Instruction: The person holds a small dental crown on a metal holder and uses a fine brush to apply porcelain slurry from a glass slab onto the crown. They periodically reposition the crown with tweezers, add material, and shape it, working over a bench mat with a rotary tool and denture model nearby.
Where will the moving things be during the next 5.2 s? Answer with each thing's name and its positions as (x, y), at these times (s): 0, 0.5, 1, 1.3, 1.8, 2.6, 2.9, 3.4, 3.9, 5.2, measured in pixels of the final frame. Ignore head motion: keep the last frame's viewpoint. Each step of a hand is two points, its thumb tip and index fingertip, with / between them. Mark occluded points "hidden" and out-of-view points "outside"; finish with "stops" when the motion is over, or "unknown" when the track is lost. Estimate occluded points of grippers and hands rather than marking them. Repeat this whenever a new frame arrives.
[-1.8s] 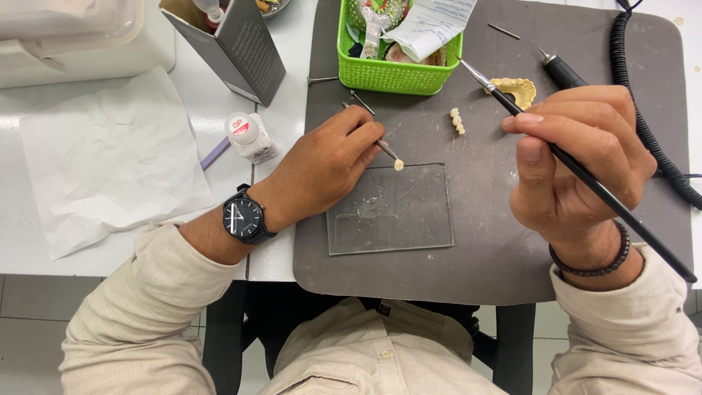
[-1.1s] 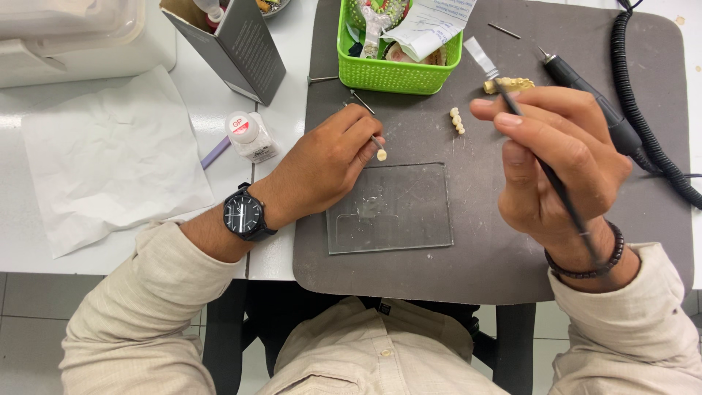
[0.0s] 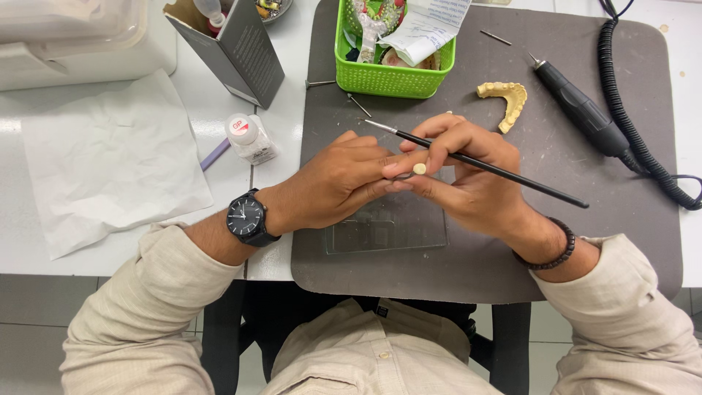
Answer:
black-handled fine brush: (474, 162) (480, 165) (467, 163) (463, 157) (461, 147) (464, 121) (440, 133) (437, 139) (456, 121) (533, 201)
metal locking forceps: (400, 176) (408, 152) (397, 155) (394, 147) (394, 140) (358, 106) (364, 109) (368, 110) (365, 111) (373, 129)
small ivory dental crown: (420, 169) (431, 156) (416, 168) (413, 153) (415, 143) (377, 92) (385, 100) (390, 103) (387, 103) (396, 135)
left hand: (396, 191)/(410, 175) (393, 159)/(403, 135) (390, 159)/(400, 139) (388, 157)/(396, 139) (389, 153)/(394, 136) (362, 116)/(370, 95) (365, 119)/(371, 99) (367, 121)/(372, 101) (367, 121)/(372, 102) (376, 139)/(380, 123)
right hand: (406, 178)/(431, 167) (400, 158)/(439, 157) (395, 160)/(427, 153) (392, 154)/(423, 144) (390, 147)/(421, 135) (431, 144)/(427, 146) (405, 159)/(402, 162) (401, 164)/(400, 166) (428, 138)/(420, 145) (464, 172)/(482, 161)

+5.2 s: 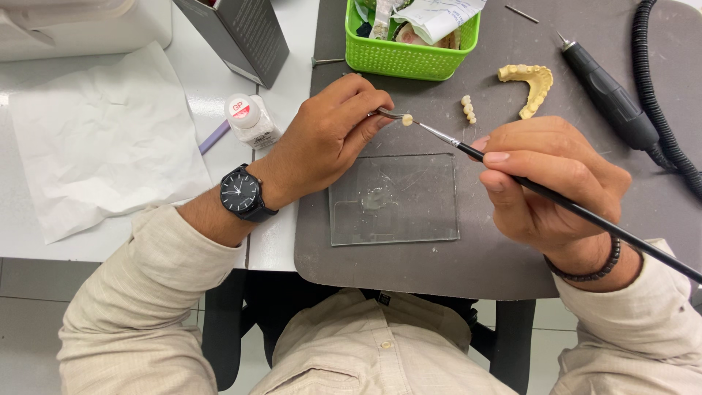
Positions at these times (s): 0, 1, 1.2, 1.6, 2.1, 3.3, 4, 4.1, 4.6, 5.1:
black-handled fine brush: (554, 196) (553, 201) (554, 205) (553, 204) (553, 205) (552, 213) (551, 210) (551, 209) (606, 141) (492, 111)
metal locking forceps: (383, 112) (383, 113) (382, 113) (382, 113) (383, 113) (382, 114) (382, 114) (382, 114) (379, 109) (398, 148)
small ivory dental crown: (407, 120) (406, 120) (405, 121) (406, 121) (407, 122) (407, 123) (406, 123) (406, 124) (403, 115) (392, 72)
left hand: (385, 123)/(390, 106) (385, 124)/(388, 108) (384, 125)/(389, 108) (385, 124)/(389, 108) (385, 125)/(389, 108) (385, 125)/(388, 110) (385, 125)/(389, 109) (384, 126)/(388, 110) (382, 118)/(385, 98) (401, 152)/(424, 155)
right hand: (480, 162)/(500, 152) (474, 163)/(495, 156) (471, 163)/(491, 156) (471, 165)/(494, 156) (473, 165)/(495, 158) (464, 174)/(488, 162) (471, 173)/(493, 163) (470, 172)/(492, 162) (544, 138)/(582, 103) (481, 106)/(483, 83)

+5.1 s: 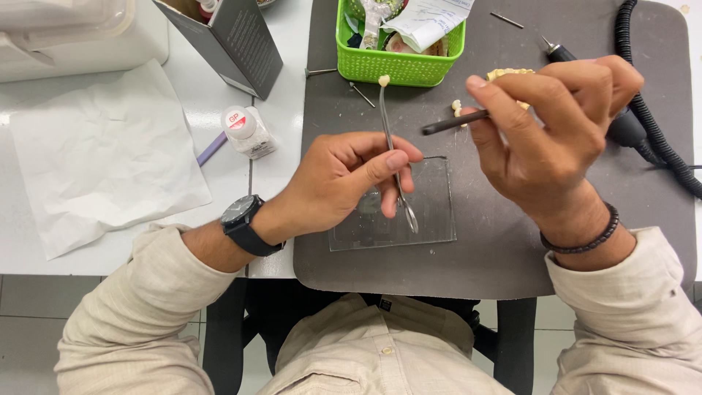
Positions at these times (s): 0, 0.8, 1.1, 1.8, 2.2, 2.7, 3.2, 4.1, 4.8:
black-handled fine brush: (483, 114) (565, 53) (461, 97) (571, 111) (461, 159) (454, 211) (455, 213) (488, 211) (528, 239)
metal locking forceps: (393, 154) (357, 101) (392, 161) (378, 125) (402, 182) (402, 226) (403, 236) (404, 238) (398, 226)
small ivory dental crown: (384, 80) (331, 27) (388, 83) (381, 70) (409, 109) (412, 166) (419, 169) (417, 171) (401, 163)
left hand: (396, 157)/(418, 159) (361, 94)/(383, 95) (392, 151)/(411, 166) (385, 131)/(405, 110) (403, 179)/(420, 188) (407, 228)/(427, 232) (409, 234)/(422, 251) (409, 236)/(425, 247) (404, 226)/(425, 195)
right hand: (471, 110)/(472, 87) (494, 82)/(520, 55) (481, 103)/(468, 81) (524, 89)/(528, 75) (420, 156)/(411, 137) (409, 211)/(400, 198) (410, 217)/(405, 206) (445, 198)/(445, 190) (478, 231)/(488, 204)

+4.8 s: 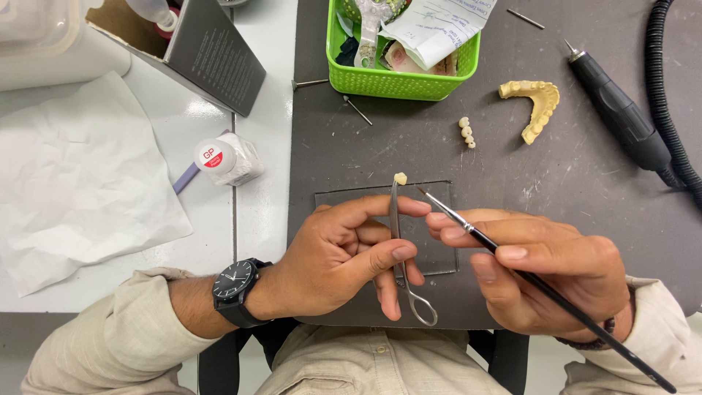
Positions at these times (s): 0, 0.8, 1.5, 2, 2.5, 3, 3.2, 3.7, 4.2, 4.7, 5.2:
black-handled fine brush: (537, 281) (544, 282) (546, 281) (546, 281) (629, 182) (472, 206) (490, 193) (462, 189) (470, 191) (477, 194) (597, 201)
left hand: (404, 249)/(426, 212) (402, 255)/(427, 207) (404, 254)/(430, 208) (403, 254)/(429, 207) (401, 241)/(424, 232) (409, 245)/(427, 243) (406, 240)/(425, 238) (404, 242)/(424, 238) (403, 242)/(424, 237) (404, 248)/(426, 242) (400, 240)/(423, 235)
right hand: (483, 262)/(497, 242) (484, 252)/(498, 233) (487, 249)/(509, 228) (485, 248)/(505, 228) (535, 157)/(551, 141) (469, 175)/(486, 151) (489, 178)/(491, 162) (494, 180)/(465, 167) (500, 183)/(474, 172) (504, 188)/(481, 181) (505, 177)/(542, 165)

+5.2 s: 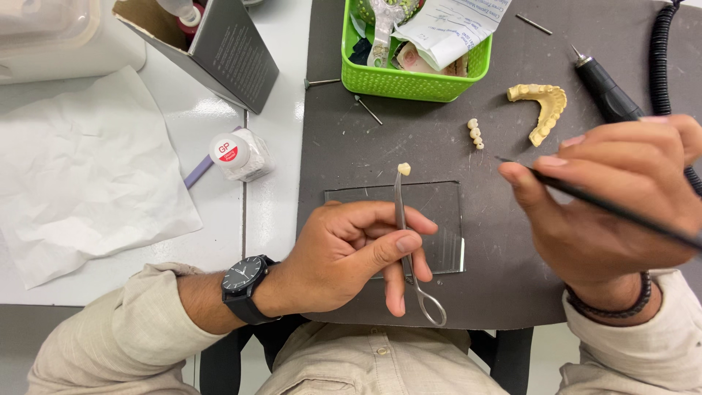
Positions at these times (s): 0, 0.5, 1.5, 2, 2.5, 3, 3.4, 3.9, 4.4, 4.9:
black-handled fine brush: (603, 204) (534, 238) (548, 229) (555, 230) (537, 264) (547, 271) (532, 279) (504, 299) (496, 312) (495, 300)
metal locking forceps: (404, 244) (391, 192) (412, 216) (414, 234) (417, 260) (408, 264) (409, 258) (399, 241) (400, 229) (416, 240)
small ivory dental crown: (404, 169) (386, 124) (375, 140) (394, 160) (424, 189) (437, 210) (436, 214) (406, 168) (372, 137) (395, 151)
left hand: (407, 240)/(429, 236) (395, 189)/(416, 185) (398, 205)/(424, 200) (411, 224)/(425, 226) (419, 250)/(428, 256) (425, 266)/(418, 264) (422, 260)/(408, 261) (407, 222)/(399, 237) (395, 208)/(406, 210) (407, 218)/(423, 222)
right hand: (512, 179)/(549, 168) (463, 217)/(476, 182) (461, 241)/(475, 218) (489, 215)/(472, 209) (455, 259)/(480, 239) (467, 264)/(495, 239) (451, 271)/(481, 252) (427, 315)/(457, 287) (449, 296)/(464, 295) (450, 289)/(467, 290)

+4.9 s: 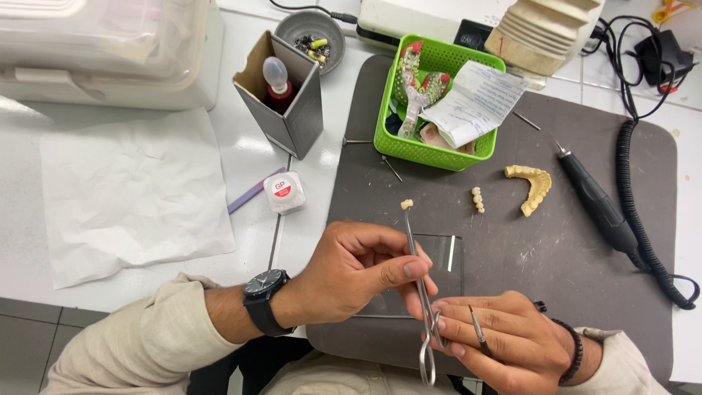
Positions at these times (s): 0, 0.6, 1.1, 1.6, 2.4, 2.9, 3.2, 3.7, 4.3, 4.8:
black-handled fine brush: (486, 350) (480, 350) (491, 329) (508, 374) (486, 347) (475, 306) (470, 294) stops
metal locking forceps: (418, 285) (420, 285) (416, 272) (418, 284) (407, 272) (405, 254) (406, 242) (416, 257) (413, 261) (414, 254)
small ivory dental crown: (407, 204) (408, 213) (405, 198) (418, 212) (415, 208) (408, 217) (410, 225) (425, 267) (425, 274) (424, 261)
left hand: (414, 264)/(426, 270) (412, 269)/(426, 269) (409, 260)/(417, 260) (412, 268)/(424, 267) (409, 267)/(416, 256) (409, 259)/(408, 239) (406, 247)/(411, 226) (410, 263)/(421, 241) (408, 263)/(422, 246) (406, 260)/(424, 238)
right hand: (444, 336)/(461, 338) (447, 329)/(455, 333) (435, 341)/(465, 322) (444, 359)/(476, 362) (430, 326)/(465, 334) (434, 300)/(447, 293) (423, 291)/(442, 281) (423, 286)/(445, 275) stops

